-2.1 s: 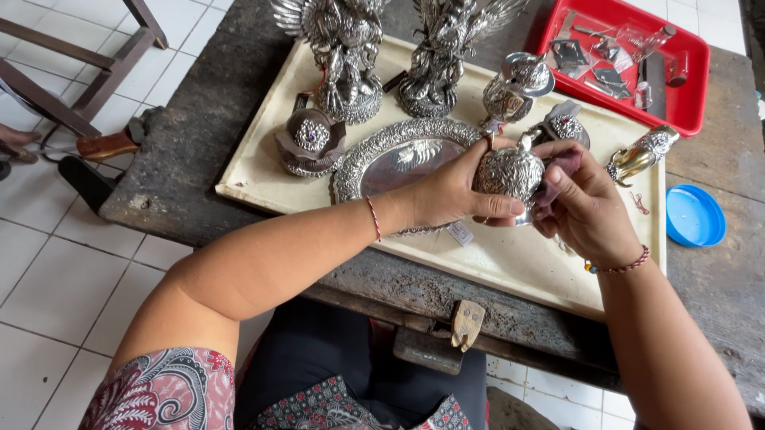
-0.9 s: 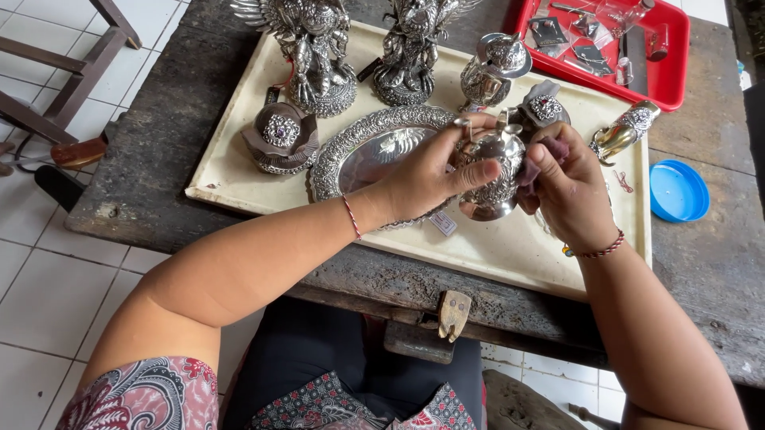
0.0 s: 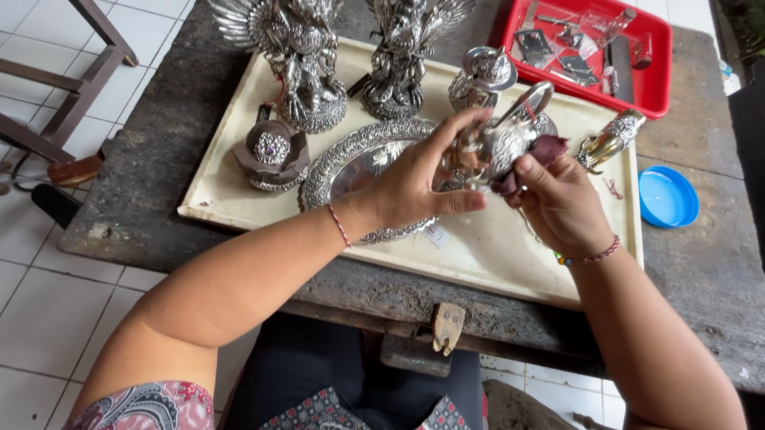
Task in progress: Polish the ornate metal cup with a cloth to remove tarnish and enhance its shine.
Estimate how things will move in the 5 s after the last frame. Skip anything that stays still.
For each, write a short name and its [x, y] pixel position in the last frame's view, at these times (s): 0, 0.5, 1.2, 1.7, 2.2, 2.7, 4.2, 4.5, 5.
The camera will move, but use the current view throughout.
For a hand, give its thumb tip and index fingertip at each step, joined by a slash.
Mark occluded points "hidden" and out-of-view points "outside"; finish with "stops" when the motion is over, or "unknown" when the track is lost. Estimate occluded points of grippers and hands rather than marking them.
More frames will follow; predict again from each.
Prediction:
ornate silver cup: [496, 147] [480, 186] [488, 172] [489, 167] [490, 170] [494, 160] [496, 168] [484, 166] [491, 167]
maroon polishing cloth: [538, 156] [527, 181] [521, 185] [524, 184] [527, 185] [535, 170] [530, 165] [504, 189] [515, 189]
left hand: [488, 212]/[490, 116] [491, 208]/[489, 138] [490, 200]/[498, 127] [491, 202]/[500, 121] [478, 173]/[469, 142] [468, 142]/[485, 94] [482, 173]/[491, 110] [480, 174]/[486, 131] [484, 177]/[495, 122]
right hand: [521, 161]/[524, 168] [508, 177]/[503, 186] [503, 183]/[492, 208] [498, 191]/[495, 162] [507, 188]/[490, 160] [524, 171]/[520, 150] [520, 170]/[507, 165] [486, 190]/[487, 161] [490, 204]/[494, 157]

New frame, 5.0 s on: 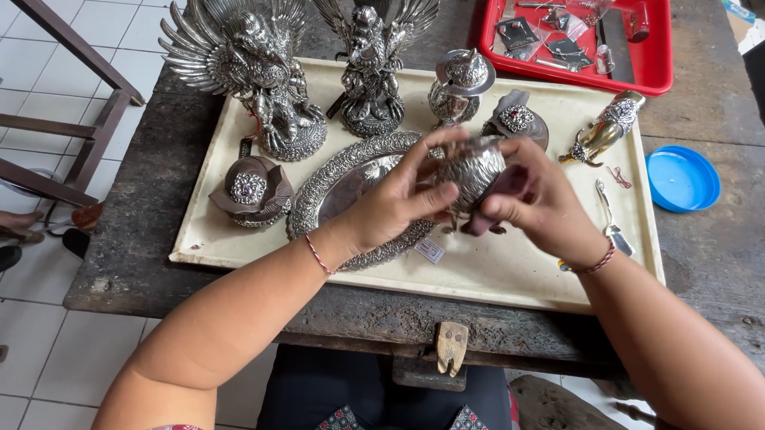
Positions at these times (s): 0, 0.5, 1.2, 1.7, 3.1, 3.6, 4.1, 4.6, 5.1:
ornate silver cup: [472, 174] [472, 177] [467, 185] [465, 183] [464, 161] [445, 177] [450, 182] [450, 179] [452, 175]
maroon polishing cloth: [502, 193] [518, 164] [521, 176] [509, 190] [519, 169] [490, 184] [504, 174] [499, 176] [499, 186]
left hand: [462, 188]/[470, 128] [459, 201]/[462, 112] [470, 212]/[470, 121] [468, 225]/[471, 127] [451, 181]/[452, 115] [455, 200]/[455, 124] [465, 225]/[461, 129] [467, 218]/[446, 122] [467, 222]/[460, 129]
right hand: [476, 212]/[478, 161] [514, 171]/[508, 154] [505, 174]/[495, 187] [491, 201]/[484, 165] [501, 182]/[489, 149] [473, 198]/[482, 156] [493, 185]/[505, 190] [489, 193]/[494, 160] [487, 193]/[491, 165]

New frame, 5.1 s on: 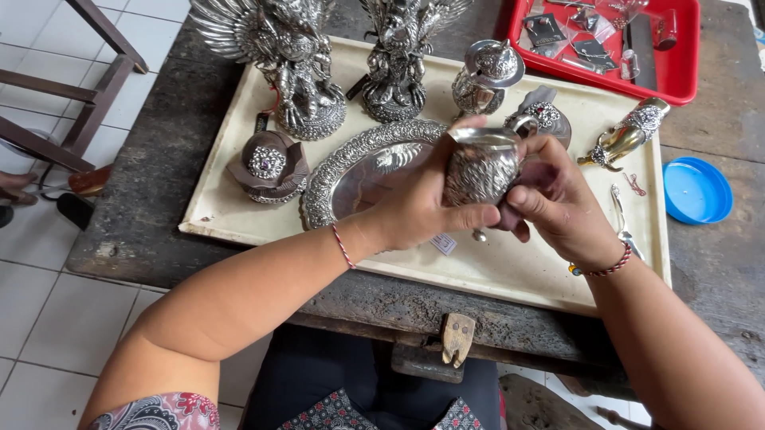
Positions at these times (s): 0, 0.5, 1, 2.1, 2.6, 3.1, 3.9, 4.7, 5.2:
ornate silver cup: [482, 171] [484, 181] [487, 178] [490, 197] [490, 204] [487, 184] [486, 186] [484, 191] [482, 183]
maroon polishing cloth: [526, 186] [519, 188] [534, 173] [506, 234] [509, 242] [528, 207] [523, 196] [507, 207] [503, 196]
left hand: [496, 220]/[493, 124] [500, 225]/[495, 149] [497, 230]/[486, 140] [508, 231]/[507, 162] [497, 237]/[470, 172] [495, 245]/[510, 150] [489, 244]/[492, 156] [488, 244]/[494, 166] [483, 232]/[481, 128]
right hand: [514, 193]/[519, 164] [510, 188]/[509, 169] [518, 174]/[510, 162] [492, 216]/[537, 161] [495, 221]/[545, 161] [506, 219]/[532, 177] [515, 192]/[517, 165] [493, 204]/[507, 171] [480, 198]/[502, 160]

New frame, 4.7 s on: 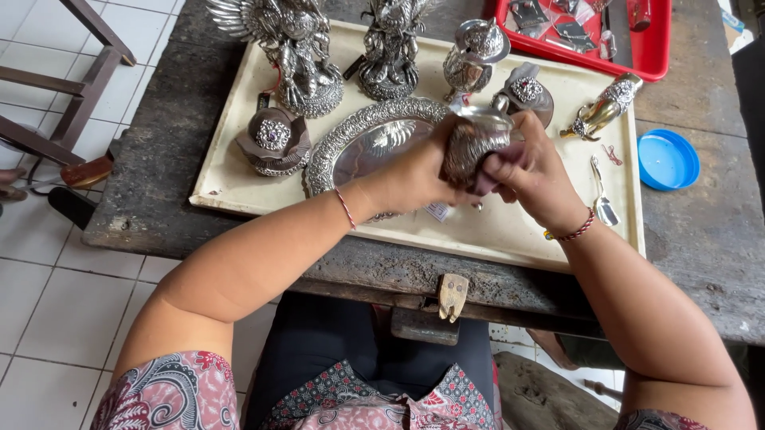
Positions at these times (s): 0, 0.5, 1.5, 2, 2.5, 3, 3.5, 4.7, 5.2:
ornate silver cup: [476, 148] [474, 141] [476, 145] [475, 143] [471, 139] [468, 138] [483, 167] [469, 137] [469, 141]
maroon polishing cloth: [497, 165] [493, 156] [514, 134] [512, 133] [500, 151] [504, 154] [493, 175] [507, 132] [506, 134]
left hand: [481, 198]/[485, 124] [476, 189]/[472, 87] [483, 194]/[483, 93] [484, 193]/[480, 89] [477, 194]/[481, 87] [484, 193]/[481, 89] [471, 202]/[506, 123] [476, 194]/[471, 88] [471, 194]/[472, 92]
right hand: [484, 161]/[497, 133] [472, 157]/[492, 122] [508, 138]/[495, 133] [507, 136]/[496, 144] [476, 160]/[475, 134] [482, 162]/[481, 138] [474, 166]/[478, 136] [506, 131]/[499, 133] [507, 134]/[498, 141]

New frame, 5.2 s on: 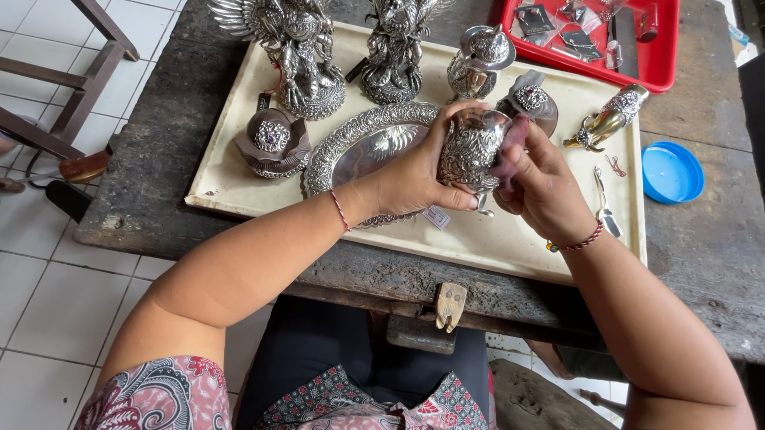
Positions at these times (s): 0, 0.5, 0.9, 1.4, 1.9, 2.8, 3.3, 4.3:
ornate silver cup: [475, 150] [474, 145] [477, 152] [473, 154] [481, 135] [476, 125] [477, 135] [490, 146]
maroon polishing cloth: [512, 145] [509, 168] [511, 151] [511, 153] [528, 144] [520, 171] [509, 157] [487, 170]
left hand: [474, 204]/[479, 102] [489, 201]/[481, 97] [480, 203]/[484, 94] [478, 199]/[478, 89] [473, 177]/[477, 87] [490, 164]/[480, 74] [496, 182]/[487, 89] [498, 199]/[493, 89]
right hand: [513, 144]/[503, 151] [488, 182]/[494, 144] [503, 162]/[501, 155] [497, 164]/[501, 155] [520, 143]/[525, 133] [496, 175]/[500, 161] [509, 164]/[514, 155] [493, 166]/[495, 144]

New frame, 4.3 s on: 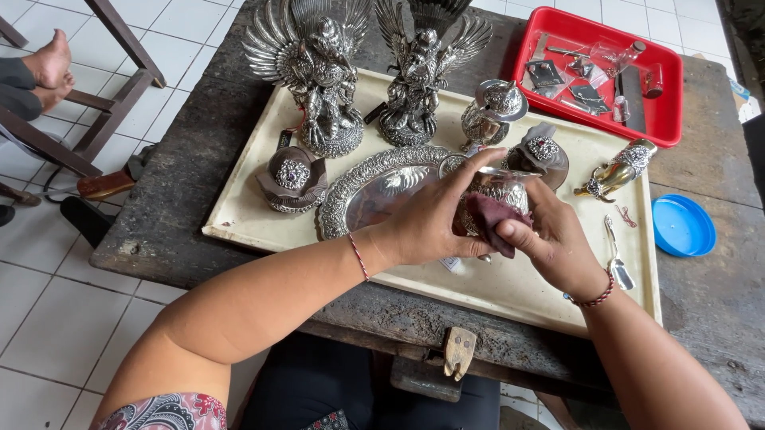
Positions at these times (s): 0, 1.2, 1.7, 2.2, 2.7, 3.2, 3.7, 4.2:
ornate silver cup: [497, 198] [477, 198] [483, 192] [498, 199] [506, 205] [510, 207] [491, 200] [483, 191]
maroon polishing cloth: [494, 220] [502, 210] [489, 212] [478, 230] [481, 227] [486, 234] [479, 239] [495, 230]
left hand: [505, 251]/[501, 146] [503, 252]/[502, 156] [500, 258]/[501, 146] [499, 261]/[503, 153] [487, 254]/[506, 166] [492, 255]/[516, 174] [497, 251]/[498, 164] [487, 239]/[492, 156]
right hand: [500, 217]/[501, 194] [514, 200]/[496, 185] [506, 201]/[498, 207] [482, 228]/[500, 199] [494, 236]/[520, 209] [479, 227]/[494, 209] [506, 216]/[497, 181] [510, 219]/[496, 192]

